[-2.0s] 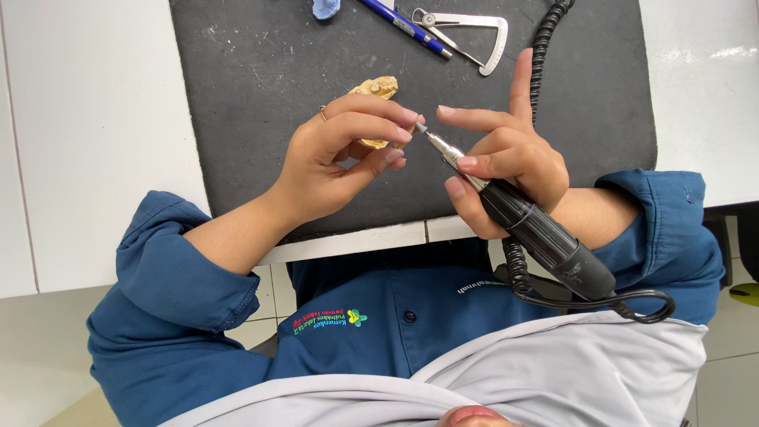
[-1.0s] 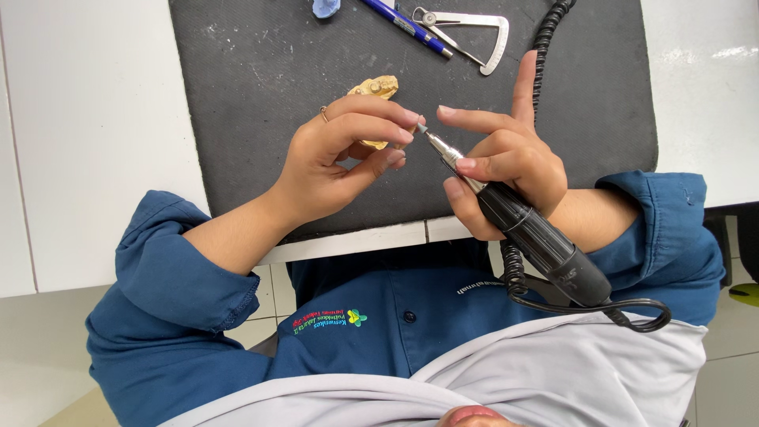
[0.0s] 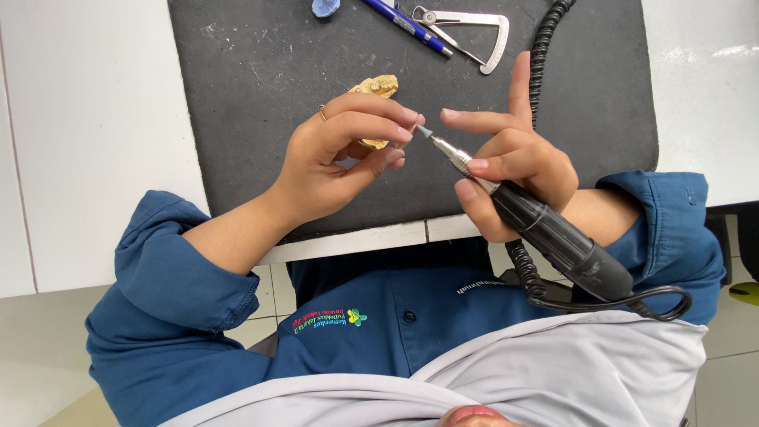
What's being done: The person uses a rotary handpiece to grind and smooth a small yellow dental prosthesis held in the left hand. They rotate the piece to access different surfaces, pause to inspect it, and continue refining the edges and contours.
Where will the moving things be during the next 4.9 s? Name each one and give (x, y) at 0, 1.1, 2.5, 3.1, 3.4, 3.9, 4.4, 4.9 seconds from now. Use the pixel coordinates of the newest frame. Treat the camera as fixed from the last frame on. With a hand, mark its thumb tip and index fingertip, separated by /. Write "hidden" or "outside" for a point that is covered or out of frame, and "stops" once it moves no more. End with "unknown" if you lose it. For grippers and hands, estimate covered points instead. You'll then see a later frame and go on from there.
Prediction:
black rotary handpiece: (540, 221) (566, 175) (454, 124) (459, 104) stops
small beige dental prosthesis: (416, 123) (322, 72) (372, 91) (372, 91) (373, 95) (371, 91) (371, 91) (377, 92)
left hand: (395, 152)/(407, 138) (323, 80)/(311, 19) (363, 92)/(363, 84) (361, 90)/(363, 85) (357, 96)/(365, 85) (352, 89)/(348, 68) (355, 92)/(352, 86) (371, 106)/(359, 86)
right hand: (469, 176)/(484, 167) (485, 132)/(499, 122) (505, 79)/(500, 86) (535, 82)/(530, 81) (534, 80)/(529, 81) (534, 78)/(528, 79) (530, 75)/(526, 76) (518, 72)/(513, 68)

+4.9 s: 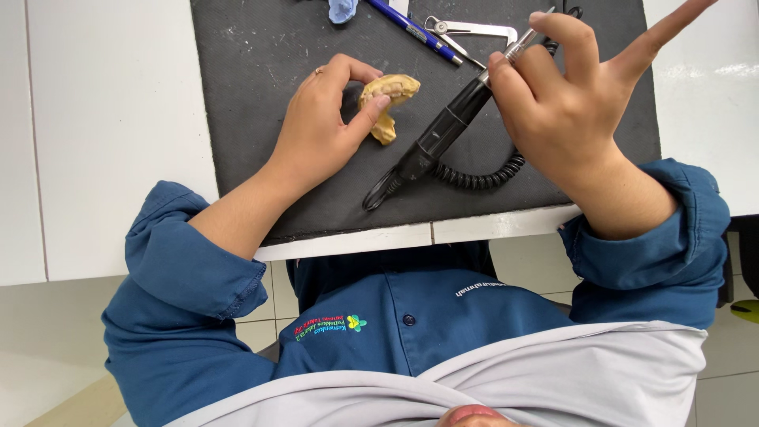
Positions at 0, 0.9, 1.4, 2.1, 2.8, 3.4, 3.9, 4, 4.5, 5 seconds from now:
black rotary handpiece: (465, 106) (457, 115) (458, 118) (437, 104) stops
yellow dental model: (384, 104) (363, 63) (388, 96) (425, 165) (428, 169) (422, 177) (421, 178) (417, 173) (413, 171) (425, 161)
small beige dental prosthesis: (389, 90) hidden hidden hidden hidden hidden hidden hidden hidden (411, 168)
left hand: (383, 102)/(372, 83) (366, 77)/(354, 82) (389, 113)/(372, 106) (427, 178)/(412, 167) (431, 195)/(431, 167) (418, 186)/(425, 179) (422, 188)/(427, 190) (421, 189)/(426, 193) (422, 189)/(429, 205) (422, 184)/(417, 135)
right hand: (524, 74)/(519, 70) (497, 81)/(495, 74) (513, 96)/(517, 101) (432, 173)/(436, 149) (447, 179)/(462, 175) (424, 205)/(441, 181) (422, 206)/(443, 189) (422, 211)/(446, 190) (438, 197)/(450, 201) (427, 170)/(431, 138)

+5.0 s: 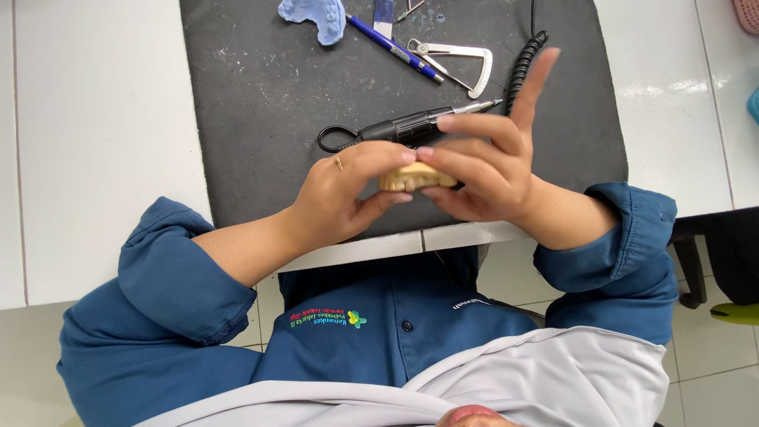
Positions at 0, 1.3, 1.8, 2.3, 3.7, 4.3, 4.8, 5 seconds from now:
yellow dental model: (415, 177) (403, 179) (386, 177) (345, 186) (333, 167) (393, 182) (385, 208) (386, 212)
left hand: (413, 199)/(408, 153) (384, 174)/(384, 129) (360, 164)/(365, 121) (327, 183)/(336, 148) (314, 150)/(337, 127) (381, 169)/(402, 145) (374, 198)/(395, 167) (378, 202)/(398, 172)
right hand: (417, 185)/(421, 155) (432, 167)/(433, 150) (418, 168)/(417, 161) (345, 175)/(338, 176) (321, 148)/(319, 148) (399, 164)/(404, 161) (398, 189)/(405, 184) (400, 203)/(404, 192)

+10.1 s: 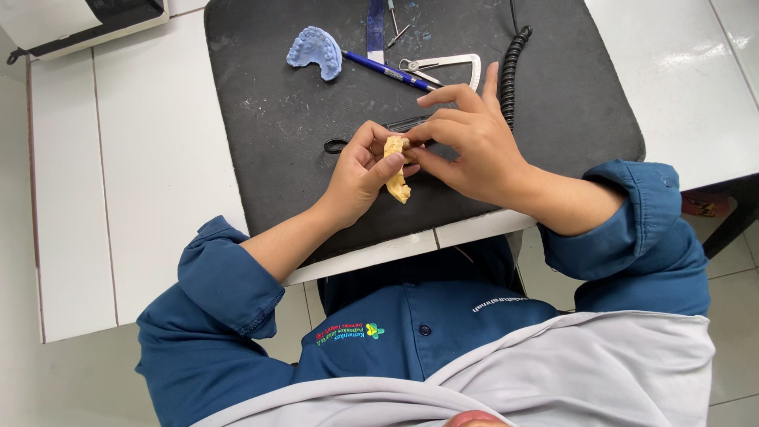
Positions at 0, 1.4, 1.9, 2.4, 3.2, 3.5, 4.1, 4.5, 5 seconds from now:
yellow dental model: (396, 168) (383, 161) (379, 158) (381, 160) (393, 170) (395, 172) (397, 172) (385, 166) (382, 163)
small beige dental prosthesis: (404, 145) (427, 174) (423, 158) (405, 144) (402, 145) (402, 146) (405, 147) (422, 121) (423, 148)
left hand: (399, 153)/(401, 142) (370, 137)/(395, 138) (361, 132)/(397, 135) (365, 134)/(397, 140) (386, 145)/(406, 146) (393, 152)/(408, 141) (399, 161)/(412, 140) (373, 140)/(404, 143) (366, 137)/(403, 143)
right hand: (412, 156)/(413, 143) (436, 192)/(422, 174) (433, 176)/(423, 157) (415, 156)/(406, 134) (408, 152)/(414, 148) (409, 153)/(418, 149) (410, 157)/(418, 149) (426, 135)/(430, 125) (432, 153)/(421, 145)

